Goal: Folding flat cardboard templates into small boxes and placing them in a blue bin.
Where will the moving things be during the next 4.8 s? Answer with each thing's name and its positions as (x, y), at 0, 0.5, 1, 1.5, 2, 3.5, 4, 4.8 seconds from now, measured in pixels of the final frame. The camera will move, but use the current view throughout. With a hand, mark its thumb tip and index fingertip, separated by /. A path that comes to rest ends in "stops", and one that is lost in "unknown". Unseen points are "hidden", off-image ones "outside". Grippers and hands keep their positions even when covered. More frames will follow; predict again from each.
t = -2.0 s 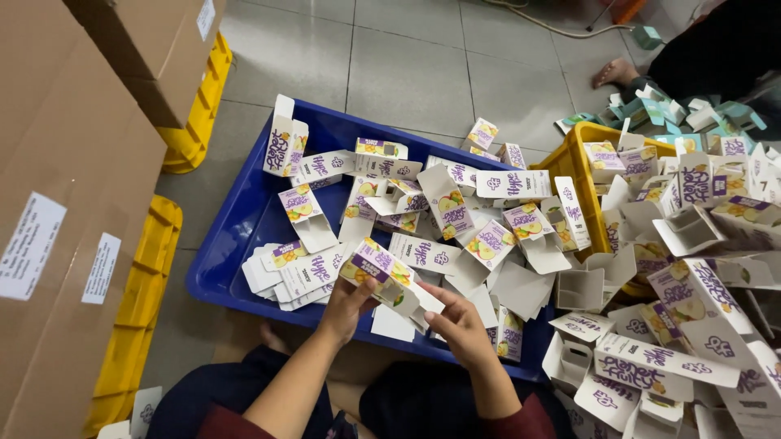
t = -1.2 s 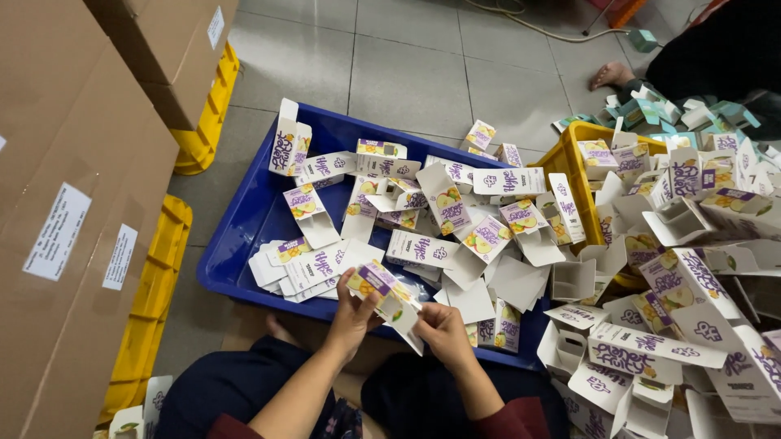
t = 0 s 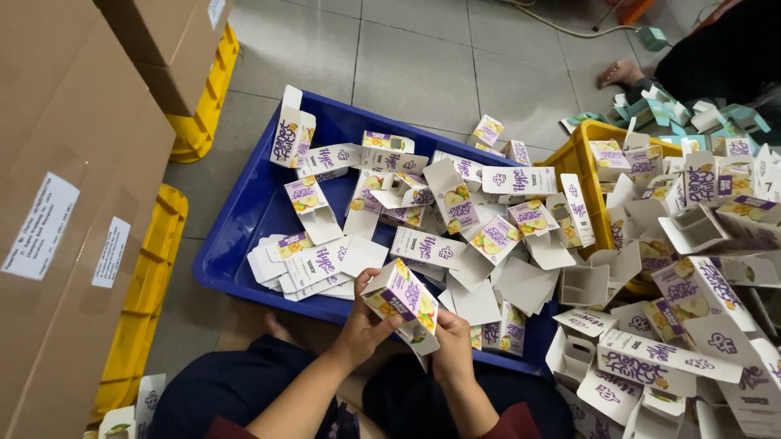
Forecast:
fruit-print carton with open flap: (402, 302) (404, 298) (405, 296) (408, 298) (403, 296) (597, 190) (581, 203) (581, 203)
flat fruit-print carton template: (311, 257) (311, 257) (311, 257) (311, 257) (311, 257) (311, 257) (311, 257) (286, 243)
left hand: (400, 322)/(380, 271) (394, 309)/(381, 261) (399, 312)/(382, 267) (397, 316)/(386, 271) (392, 304)/(384, 265) (302, 231)/(277, 216) (280, 230)/(254, 220) (277, 233)/(242, 215)
right hand: (423, 317)/(416, 310) (419, 320)/(414, 314) (418, 319)/(413, 314) (422, 320)/(416, 314) (421, 315)/(410, 314) (581, 203)/(623, 204) (350, 290)/(329, 256) (321, 271)/(325, 265)

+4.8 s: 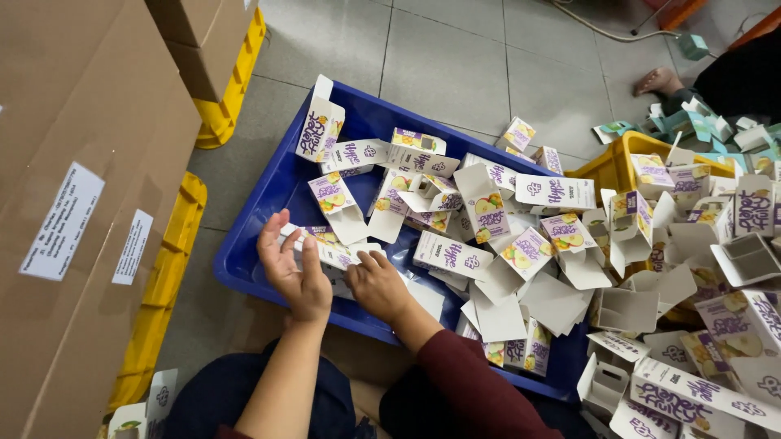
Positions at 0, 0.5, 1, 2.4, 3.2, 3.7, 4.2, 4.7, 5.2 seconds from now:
Hype fruit-print carton template: (332, 255) (364, 239) (379, 263) (465, 252) (417, 279) (399, 272) (405, 286) (414, 283) (423, 298)
flat fruit-print carton template: (320, 246) (347, 229) (376, 253) (315, 249) (319, 263) stops
left hand: (312, 236)/(278, 215) (404, 276)/(314, 217) (397, 304)/(369, 217) (355, 236)/(265, 237) (393, 277)/(408, 264) (414, 312)/(402, 264) (402, 277)/(397, 279) (427, 284)/(380, 231) (418, 293)/(403, 239)
right hand: (347, 274)/(352, 268) (391, 268)/(392, 272) (385, 283)/(390, 253) (487, 286)/(479, 275) (419, 303)/(454, 264) (397, 330)/(420, 278) (420, 317)/(416, 321) (421, 312)/(420, 308) (443, 297)/(453, 256)

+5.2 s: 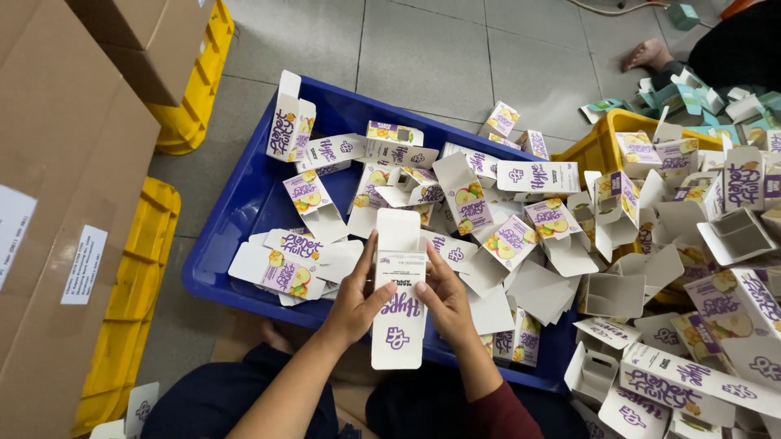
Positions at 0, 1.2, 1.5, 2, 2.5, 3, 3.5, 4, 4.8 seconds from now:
Hype fruit-print carton template: (399, 288) (405, 314) (403, 324) (397, 323) (396, 327) (393, 326) (393, 330) (391, 323) (395, 329)
left hand: (392, 284)/(375, 229) (404, 315)/(412, 278) (405, 321)/(416, 280) (398, 312)/(411, 276) (399, 315)/(407, 276) (394, 319)/(410, 266) (397, 320)/(410, 285) (388, 303)/(400, 261) (395, 316)/(410, 276)
right hand: (420, 285)/(429, 243) (452, 275)/(456, 235) (436, 276)/(439, 273) (440, 280)/(444, 244) (426, 294)/(429, 274) (426, 294)/(422, 279) (430, 295)/(422, 284) (422, 298)/(421, 269) (438, 298)/(438, 297)

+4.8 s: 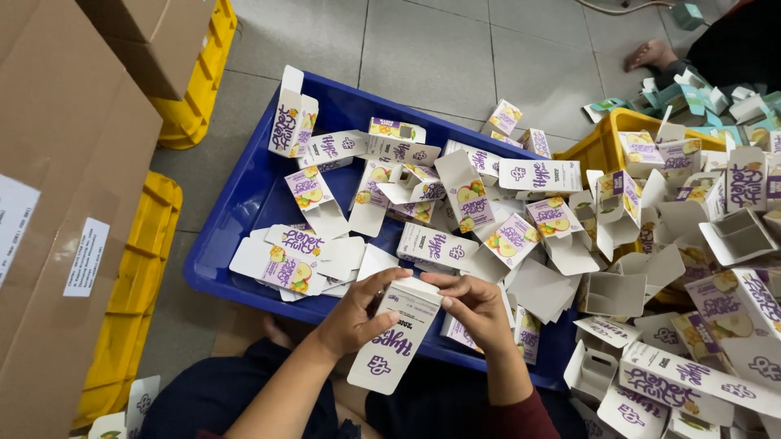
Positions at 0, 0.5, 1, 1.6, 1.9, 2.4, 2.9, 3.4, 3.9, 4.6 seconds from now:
Hype fruit-print carton template: (397, 329) (394, 330) (394, 332) (397, 329) (398, 332) (396, 310) (337, 216) (320, 217) (317, 233) (337, 428)
small white cardboard insert: (378, 260) (378, 260) (378, 260) (378, 260) (378, 260) (378, 260) (378, 260) (371, 271) (392, 284) outside
left hand: (397, 316)/(412, 276) (393, 312)/(407, 275) (397, 316)/(410, 284) (401, 311)/(410, 284) (394, 302)/(397, 274) (380, 275)/(394, 257) (353, 251)/(328, 235) (346, 249)/(319, 229) (344, 268)/(314, 241) outside
right hand: (440, 299)/(439, 297) (422, 304)/(428, 279) (421, 303)/(428, 293) (425, 298)/(430, 291) (430, 293)/(426, 278) (418, 293)/(417, 264) (404, 310)/(408, 269) (373, 295)/(377, 240) (375, 289)/(399, 235) outside/(493, 418)

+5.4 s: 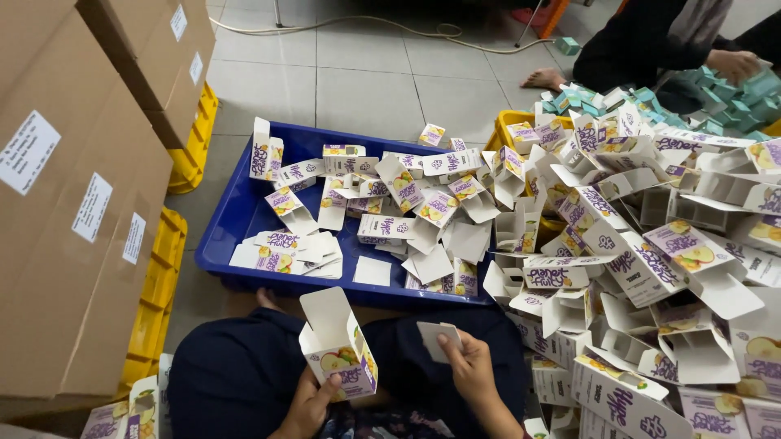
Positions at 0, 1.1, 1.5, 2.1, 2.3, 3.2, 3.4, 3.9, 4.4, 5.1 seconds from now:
Hype fruit-print carton template: (338, 348) (378, 356) (349, 321) (335, 325) (336, 326) (366, 217) (363, 214) (357, 214) (376, 229) (373, 223)
small white cardboard insert: (439, 340) (413, 316) (404, 309) (421, 303) (430, 308) (433, 227) (413, 173) (392, 173) (379, 172) hidden
left hand: (335, 378)/(336, 355) (371, 390)/(376, 367) (338, 352)/(347, 328) (331, 354)/(333, 334) (332, 355)/(334, 337) (366, 244)/(359, 216) (359, 229)/(351, 206) (355, 232)/(340, 214) (358, 235)/(360, 207) (373, 240)/(353, 212)
right hand: (442, 339)/(432, 339) (387, 366)/(397, 337) (403, 331)/(398, 326) (425, 323)/(417, 312) (427, 319)/(425, 323) (436, 264)/(436, 252) (430, 219)/(427, 191) (404, 232)/(402, 214) (397, 248)/(394, 219) (405, 232)/(402, 222)

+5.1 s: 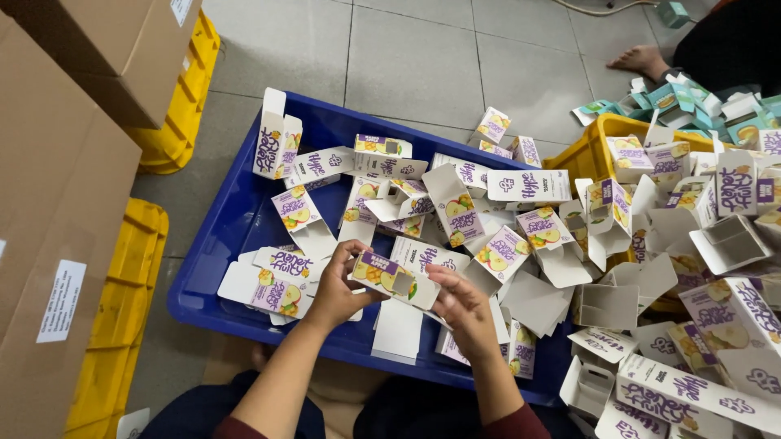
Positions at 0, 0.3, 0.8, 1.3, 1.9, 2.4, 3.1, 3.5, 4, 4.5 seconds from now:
Hype fruit-print carton template: (394, 280) (397, 291) (404, 303) (403, 303) (396, 265) (561, 215) (496, 185) stops
flat fruit-print carton template: (277, 282) (277, 282) (277, 282) (277, 282) (277, 282) (277, 282) (277, 282) (265, 283) (355, 278) (385, 255)
left hand: (391, 299)/(366, 251) (393, 303)/(364, 264) (392, 318)/(396, 274) (397, 318)/(393, 279) (392, 290)/(381, 265) (344, 296)/(331, 244) (321, 312)/(329, 259) (318, 268)/(324, 262) (354, 262)/(349, 253) (405, 285)/(358, 237)
right hand: (439, 298)/(434, 277) (438, 301)/(452, 277) (424, 306)/(440, 290) (421, 307)/(431, 292) (418, 332)/(449, 249) (545, 249)/(584, 233) (501, 218)/(530, 179) (383, 322)/(382, 291) (384, 301)/(387, 265) (408, 277)/(397, 275)

